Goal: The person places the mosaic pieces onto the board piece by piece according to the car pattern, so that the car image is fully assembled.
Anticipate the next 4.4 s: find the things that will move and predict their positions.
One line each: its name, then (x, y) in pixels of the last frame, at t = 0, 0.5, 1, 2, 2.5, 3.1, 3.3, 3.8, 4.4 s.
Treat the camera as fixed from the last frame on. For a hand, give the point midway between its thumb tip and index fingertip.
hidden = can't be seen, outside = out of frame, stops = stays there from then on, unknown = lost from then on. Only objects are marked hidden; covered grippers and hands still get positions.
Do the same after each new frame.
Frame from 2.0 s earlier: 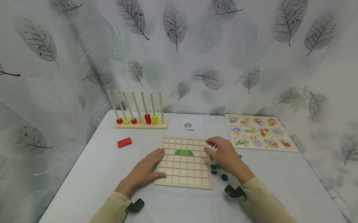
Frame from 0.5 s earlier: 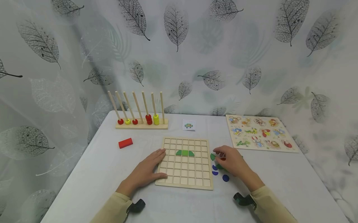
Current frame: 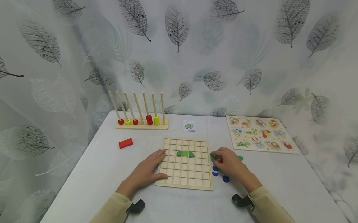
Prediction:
dark green quarter-circle tile: (213, 158) (213, 159) (214, 159) (209, 155) (202, 153) (194, 151) (190, 151) (183, 152) (176, 154)
right hand: (214, 158) (214, 159) (215, 160) (211, 156) (203, 154) (195, 153) (192, 153) (185, 154) (176, 156)

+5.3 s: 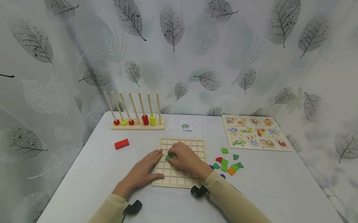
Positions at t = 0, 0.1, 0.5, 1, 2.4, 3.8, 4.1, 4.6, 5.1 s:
right hand: (169, 158) (169, 158) (169, 159) (168, 159) (194, 152) (228, 145) (228, 147) (227, 150) (226, 151)

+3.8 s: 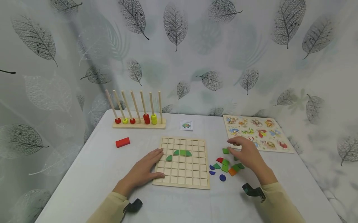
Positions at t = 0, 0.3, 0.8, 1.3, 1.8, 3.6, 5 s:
light green square tile: (226, 151) (226, 151) (225, 150) (225, 151) (225, 151) (207, 148) (186, 151)
right hand: (229, 146) (229, 148) (228, 151) (227, 152) (227, 152) (208, 150) (188, 152)

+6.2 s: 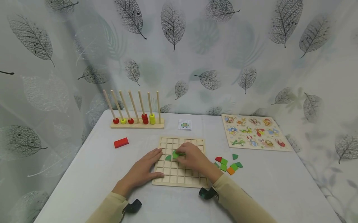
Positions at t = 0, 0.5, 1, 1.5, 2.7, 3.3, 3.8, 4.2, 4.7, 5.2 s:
right hand: (177, 157) (175, 159) (175, 159) (175, 159) (181, 155) (196, 154) (209, 155) (220, 157) (229, 162) (231, 170)

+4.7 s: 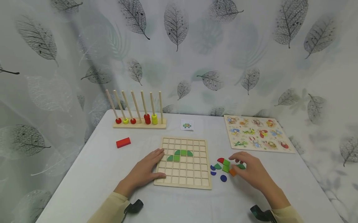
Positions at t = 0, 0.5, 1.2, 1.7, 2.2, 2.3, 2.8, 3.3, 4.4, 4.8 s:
orange square tile: (233, 172) (233, 172) (231, 173) (231, 173) (230, 172) (230, 172) (230, 170) (229, 169) (229, 166) (226, 164)
right hand: (232, 163) (234, 172) (231, 174) (232, 175) (230, 174) (230, 174) (232, 172) (230, 171) (230, 167) (227, 165)

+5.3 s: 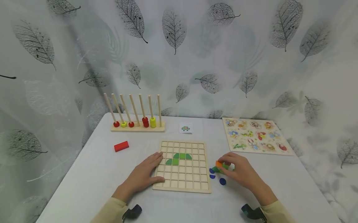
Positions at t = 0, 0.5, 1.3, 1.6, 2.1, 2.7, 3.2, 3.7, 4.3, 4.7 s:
orange square tile: (219, 164) (213, 161) (202, 158) (198, 157) (192, 157) (186, 157) (184, 160) stops
right hand: (220, 166) (214, 163) (204, 160) (199, 159) (193, 159) (187, 159) (185, 161) (183, 162) stops

